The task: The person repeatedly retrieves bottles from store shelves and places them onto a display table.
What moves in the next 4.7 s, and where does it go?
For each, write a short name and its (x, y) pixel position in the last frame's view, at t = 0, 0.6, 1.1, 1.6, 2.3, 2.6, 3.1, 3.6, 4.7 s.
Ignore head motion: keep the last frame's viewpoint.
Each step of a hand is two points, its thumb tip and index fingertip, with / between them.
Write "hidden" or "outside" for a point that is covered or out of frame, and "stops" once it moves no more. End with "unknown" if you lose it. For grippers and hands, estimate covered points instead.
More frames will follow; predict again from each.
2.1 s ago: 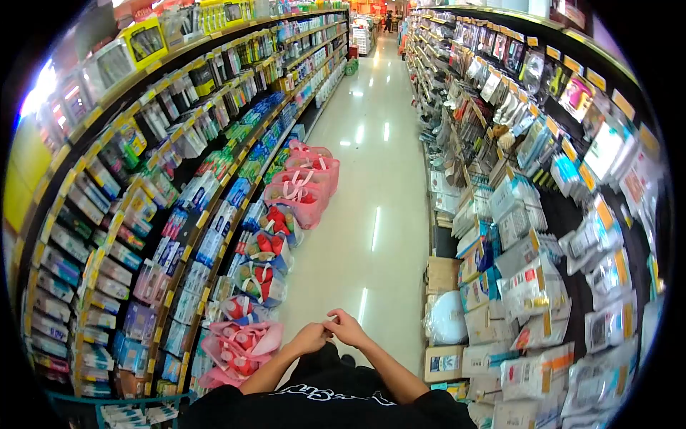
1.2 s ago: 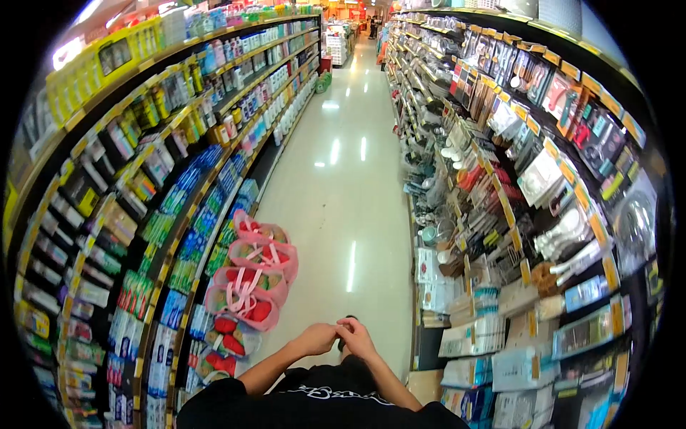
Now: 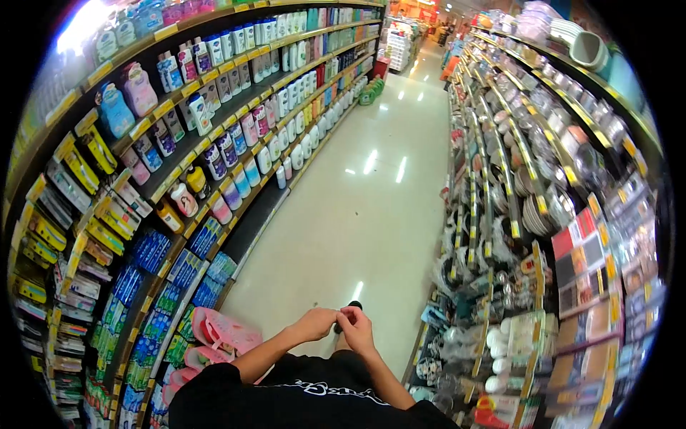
white body wash bottle with pale green cap: (293, 57) (293, 57) (293, 57) (293, 57) (300, 55) (302, 57) (325, 78) (363, 120) (314, 350)
left hand: (330, 322)/(338, 321) (347, 184)/(346, 184) (342, 115)/(342, 118) (327, 85)/(327, 86) (297, 53)/(288, 49) (303, 56)/(298, 50) (332, 71)/(322, 72) (363, 110)/(357, 117) (305, 358)/(303, 384)
right hand: (339, 315)/(342, 312) (348, 173)/(349, 173) (346, 112)/(345, 113) (327, 85)/(326, 86) (298, 51)/(297, 45) (305, 54)/(304, 47) (329, 70)/(321, 67) (360, 109)/(354, 113) (302, 374)/(298, 388)

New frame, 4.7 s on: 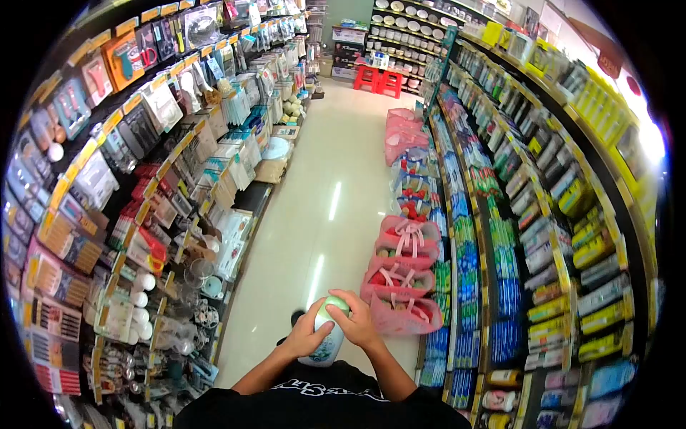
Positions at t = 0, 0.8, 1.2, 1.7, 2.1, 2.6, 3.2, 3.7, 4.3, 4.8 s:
white body wash bottle with pale green cap: (325, 332) (339, 139) (347, 96) (361, 74) (372, 67) (374, 57) (381, 54) (388, 52) (388, 58) (386, 63)
left hand: (332, 323)/(328, 297) (349, 120)/(350, 116) (352, 87)/(349, 84) (362, 67)/(361, 64) (372, 60)/(372, 58) (374, 52)/(374, 50) (380, 49)/(381, 47) (389, 49)/(388, 47) (388, 54)/(388, 53) (384, 58)/(386, 58)
right hand: (331, 307)/(332, 292) (352, 114)/(353, 115) (353, 79)/(351, 80) (362, 64)/(364, 66) (370, 60)/(373, 60) (374, 50)/(375, 50) (379, 48)/(382, 48) (388, 47)/(389, 47) (387, 52)/(389, 53) (386, 57)/(388, 58)

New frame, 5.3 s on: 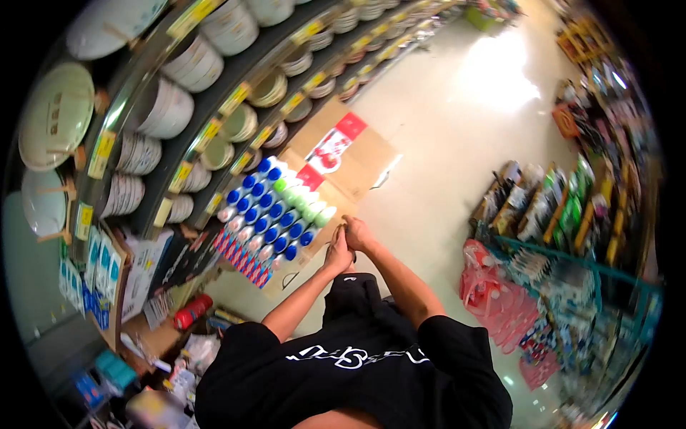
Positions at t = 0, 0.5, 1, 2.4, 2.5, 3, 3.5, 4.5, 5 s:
left hand: (351, 245)/(342, 223) (456, 333)/(460, 329) (494, 386)/(497, 385) (521, 419)/(520, 418) (522, 422)/(522, 421) outside (536, 426)/(536, 424) (553, 419)/(553, 416) (560, 414)/(560, 413)
right hand: (341, 227)/(342, 215) (462, 327)/(464, 318) (500, 385)/(504, 381) outside outside outside outside (552, 422)/(552, 420) (561, 415)/(561, 413)

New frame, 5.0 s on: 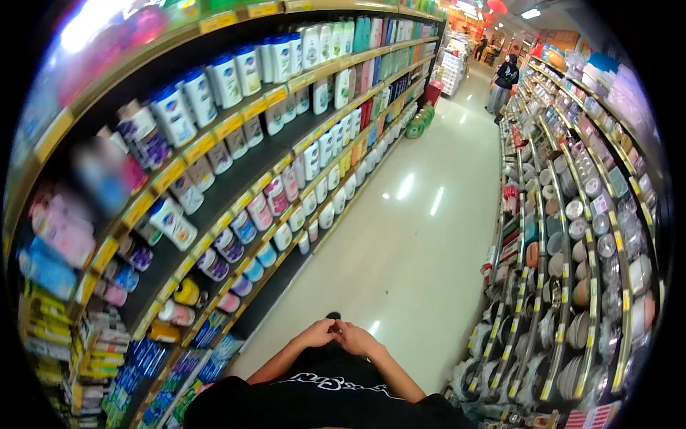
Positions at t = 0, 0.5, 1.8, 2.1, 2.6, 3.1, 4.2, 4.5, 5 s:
white body wash bottle with mint green cap: (342, 89) (342, 89) (354, 93) (377, 107) (415, 203) (421, 326) outside hidden hidden
left hand: (337, 334)/(339, 328) (371, 205)/(372, 201) (359, 95)/(351, 83) (380, 104)/(371, 96) (420, 193)/(409, 206) (425, 322)/(416, 337) outside unknown
right hand: (332, 338)/(336, 324) (366, 205)/(364, 194) (363, 91)/(359, 80) (385, 102)/(376, 92) (422, 195)/(409, 202) (426, 338)/(412, 346) unknown

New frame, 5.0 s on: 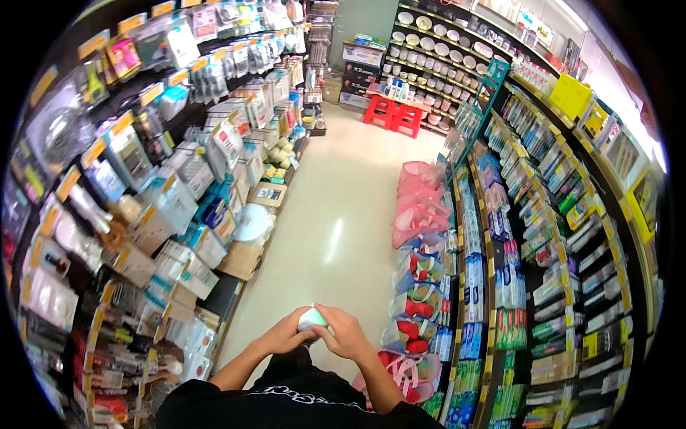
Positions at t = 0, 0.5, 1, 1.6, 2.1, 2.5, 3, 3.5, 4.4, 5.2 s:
white body wash bottle with mint green cap: (312, 322) (375, 137) (397, 90) (392, 67) (407, 61) (412, 58) (419, 59) (426, 68) (417, 77) (419, 79)
left hand: (315, 333)/(315, 310) (373, 192)/(374, 184) (391, 126)/(386, 124) (389, 92)/(388, 94) (403, 82)/(402, 82) (409, 76)/(407, 74) (416, 75)/(417, 73) (420, 80)/(420, 78) (412, 86)/(412, 85) (412, 86)/(412, 84)
right hand: (315, 328)/(317, 306) (376, 184)/(379, 176) (392, 120)/(392, 116) (390, 91)/(390, 90) (402, 80)/(404, 80) (408, 74)/(409, 74) (416, 74)/(418, 73) (421, 79)/(422, 78) (413, 86)/(414, 88) (422, 100)/(421, 103)

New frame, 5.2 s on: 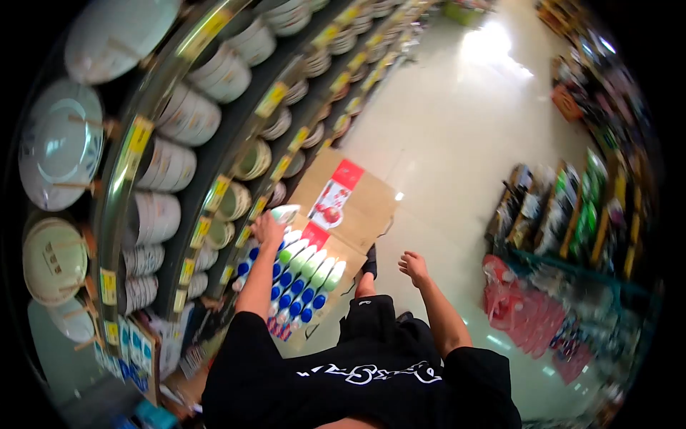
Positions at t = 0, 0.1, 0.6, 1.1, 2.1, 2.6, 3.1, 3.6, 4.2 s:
white body wash bottle with mint green cap: (283, 216) (289, 219) (339, 294) hidden hidden hidden hidden hidden hidden
left hand: (285, 224)/(270, 213) (290, 227)/(270, 211) (446, 342)/(448, 329) (483, 387)/(484, 377) (541, 426)/(542, 423) (560, 418)/(561, 415) (568, 419)/(569, 417) (573, 418)/(574, 416) (583, 421)/(583, 420)
right hand: (402, 255)/(403, 251) (423, 267)/(424, 264) (458, 364)/(454, 358) (494, 406)/(493, 402) outside (555, 425)/(553, 423) (565, 422)/(563, 420) (576, 421)/(575, 419) (583, 419)/(582, 418)

